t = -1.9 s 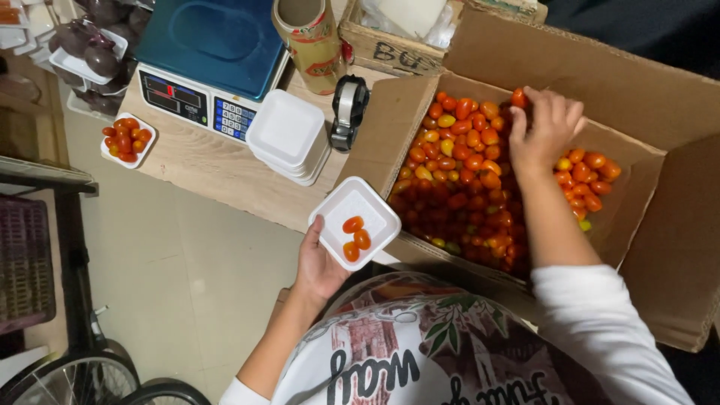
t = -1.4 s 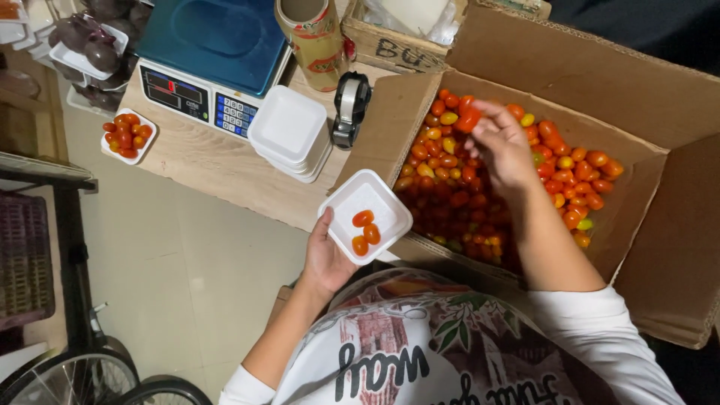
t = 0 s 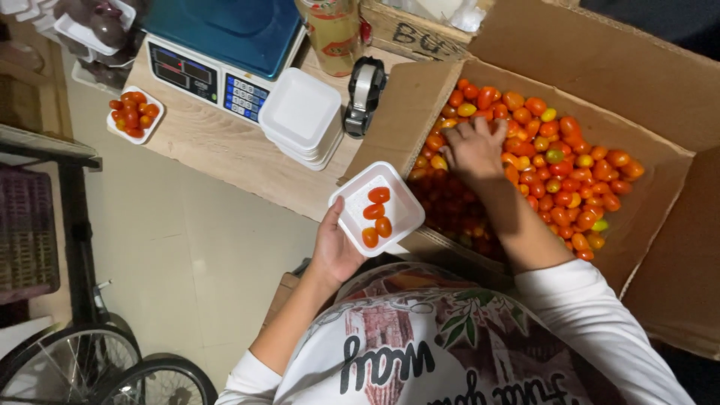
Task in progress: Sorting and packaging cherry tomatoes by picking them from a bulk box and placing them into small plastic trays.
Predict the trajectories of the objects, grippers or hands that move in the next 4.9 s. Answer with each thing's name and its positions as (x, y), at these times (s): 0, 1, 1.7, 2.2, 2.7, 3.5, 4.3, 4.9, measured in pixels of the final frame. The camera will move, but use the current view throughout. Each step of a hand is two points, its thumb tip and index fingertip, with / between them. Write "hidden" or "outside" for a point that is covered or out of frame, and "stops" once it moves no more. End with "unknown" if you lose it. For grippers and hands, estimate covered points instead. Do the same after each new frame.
white foam tray: (377, 208) (385, 207) (374, 207) (375, 209) (388, 207) (386, 214) (407, 214) (396, 218)
red cherry tomato: (379, 195) (387, 194) (374, 191) (376, 193) (390, 191) (390, 198) (411, 200) (395, 196)
red cherry tomato: hidden (440, 160) (388, 205) (389, 207) (402, 206) (401, 214) (420, 218) (415, 209)
orange cherry tomato: hidden hidden hidden (500, 123) (472, 154) (366, 214) (382, 213) (379, 214)
orange-red cherry tomato: hidden hidden hidden hidden hidden hidden (436, 147) (430, 190)
left hand: (342, 192)/(375, 197) (350, 190)/(385, 196) (338, 190)/(372, 192) (341, 193)/(376, 197) (355, 187)/(390, 193) (355, 197)/(389, 203) (375, 188)/(411, 198) (370, 187)/(403, 199)
right hand: (445, 148)/(446, 133) (451, 160)/(436, 141) (509, 148)/(503, 122) (504, 132)/(502, 114) (482, 157)/(476, 137) (506, 140)/(513, 119) (454, 146)/(431, 139) (398, 193)/(403, 183)

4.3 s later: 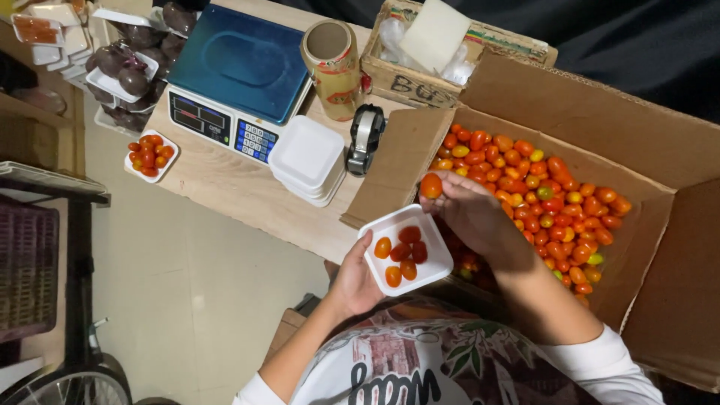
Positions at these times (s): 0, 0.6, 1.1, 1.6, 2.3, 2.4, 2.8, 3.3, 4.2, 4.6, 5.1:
white foam tray: (406, 249) (396, 253) (395, 252) (406, 247) (393, 250) (394, 255) (399, 251) (405, 254) (395, 250) (399, 232) (391, 241)
red cherry tomato: (409, 235) (394, 231) (386, 232) (398, 226) (381, 232) (382, 235) (387, 230) (395, 232) hidden hidden hidden
red cherry tomato: (419, 252) (414, 243) (410, 236) (421, 232) (411, 242) (412, 246) (417, 242) (424, 246) hidden hidden hidden
orange-red cherry tomato: (431, 186) (427, 225) (424, 258) (435, 254) (424, 258) (424, 262) (428, 259) (436, 262) (427, 267) hidden hidden
red cherry tomato: hidden hidden hidden (437, 201) (403, 230) (404, 233) (410, 229) hidden hidden hidden hidden
orange-red cherry tomato: hidden hidden hidden hidden hidden hidden (464, 179) (409, 218) (393, 231) (396, 211) (388, 222)
orange-red cherry tomato: hidden hidden hidden hidden hidden hidden hidden hidden (462, 180) (440, 231) (404, 214)
left hand: (375, 223)/(409, 233) (370, 223)/(402, 234) (363, 228)/(398, 234) (375, 221)/(412, 229) (361, 229)/(395, 234) (358, 238)/(394, 236) (366, 225)/(400, 231) (373, 226)/(409, 232) (364, 228)/(401, 230) (358, 214)/(397, 218) (360, 220)/(394, 221)
right hand: (447, 185)/(427, 178) (397, 228)/(402, 219) (488, 163)/(496, 145) (440, 213)/(436, 192) (497, 165)/(502, 150) (507, 169)/(516, 159) (469, 188)/(468, 164) (410, 229)/(408, 209) (468, 183)/(454, 167) (445, 245)/(441, 221) (403, 222)/(405, 209)

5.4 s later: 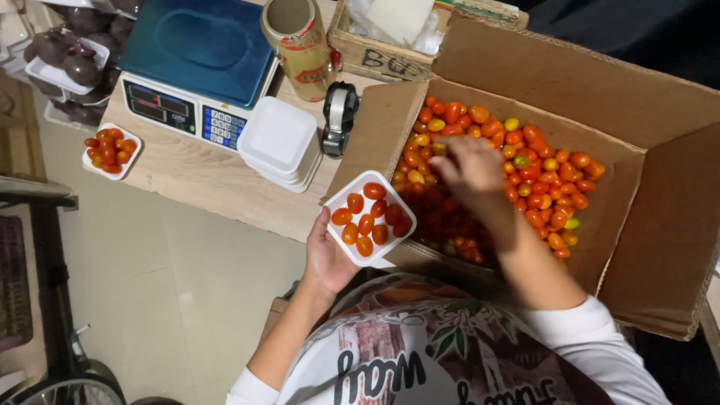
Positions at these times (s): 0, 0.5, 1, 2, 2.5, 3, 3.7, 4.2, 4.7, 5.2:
white foam tray: (369, 218) (370, 215) (372, 219) (335, 228) (338, 228) (377, 216) (355, 224) (332, 231) (357, 220) (362, 219)
orange-red cherry tomato: (375, 191) (377, 188) (364, 193) (339, 201) (343, 200) (388, 187) (362, 195) (335, 204) (363, 190) (373, 190)
red cherry tomato: hidden (433, 166) (375, 209) (335, 220) (343, 217) (386, 206) hidden hidden hidden hidden
red cherry tomato: hidden hidden hidden hidden (414, 174) (436, 183) (345, 229) (321, 238) (346, 225) (353, 223)
red cherry tomato: hidden hidden hidden hidden hidden hidden hidden (425, 185) (444, 168) (383, 212)
left hand: (328, 203)/(362, 200) (333, 195)/(369, 194) (342, 198)/(375, 199) (299, 218)/(329, 213) (302, 212)/(336, 208) (338, 196)/(378, 198) (316, 204)/(353, 202) (291, 221)/(324, 215) (313, 201)/(353, 196) (325, 201)/(363, 196)
right hand: (432, 159)/(436, 141) (449, 169)/(435, 149) (378, 214)/(374, 198) (431, 187)/(427, 182) (425, 179)/(418, 159) (451, 182)/(429, 162) (446, 161)/(446, 145) (425, 192)/(420, 180) (458, 171)/(450, 144) (384, 221)/(383, 203)

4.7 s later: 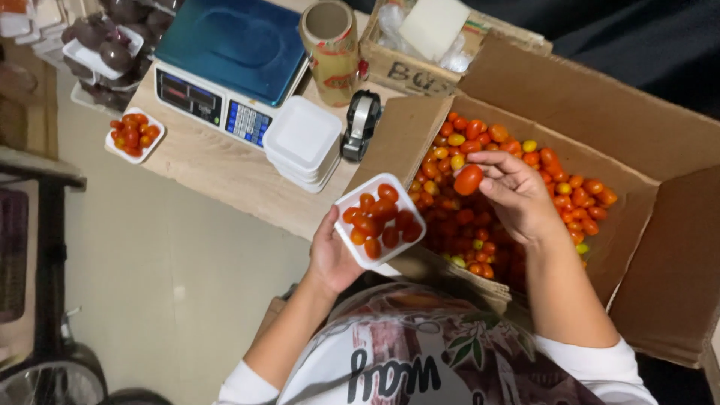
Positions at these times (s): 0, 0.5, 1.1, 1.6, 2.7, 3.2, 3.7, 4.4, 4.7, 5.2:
white foam tray: (378, 220) (382, 221) (373, 215) (380, 219) (374, 229) (377, 226) (382, 223) (370, 222) (342, 221) (346, 219)
red cherry tomato: (468, 179) (404, 216) hidden hidden hidden hidden hidden hidden hidden hidden
left hand: (338, 198)/(375, 197) (348, 200)/(385, 199) (340, 196)/(379, 194) (340, 193)/(381, 193) (333, 202)/(380, 200) (332, 198)/(382, 197) (348, 200)/(376, 205) (324, 198)/(364, 200) (292, 207)/(333, 200) (299, 204)/(340, 199)
right hand: (482, 183)/(476, 157) (404, 224)/(405, 207) (370, 221)/(367, 213) (374, 197)/(368, 174) (367, 220)/(374, 205) (361, 233)/(370, 210) (366, 200)/(375, 180) (392, 205)/(386, 191) (454, 180)/(447, 170) (430, 193)/(427, 184)

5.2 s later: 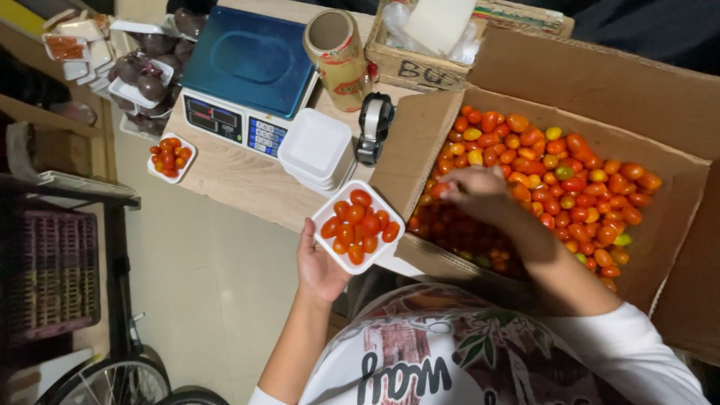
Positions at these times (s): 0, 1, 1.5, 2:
white foam tray: (357, 226) (371, 223) (374, 214) (366, 218)
orange-red cherry tomato: (440, 190) (426, 182) (390, 210) (379, 213)
left hand: (309, 215)/(349, 207) (324, 209)/(365, 203) (331, 201)/(374, 194) (318, 208)/(358, 200)
right hand: (443, 192)/(441, 184) (441, 183)/(428, 177) (386, 242)/(382, 231) (426, 192)/(422, 176)

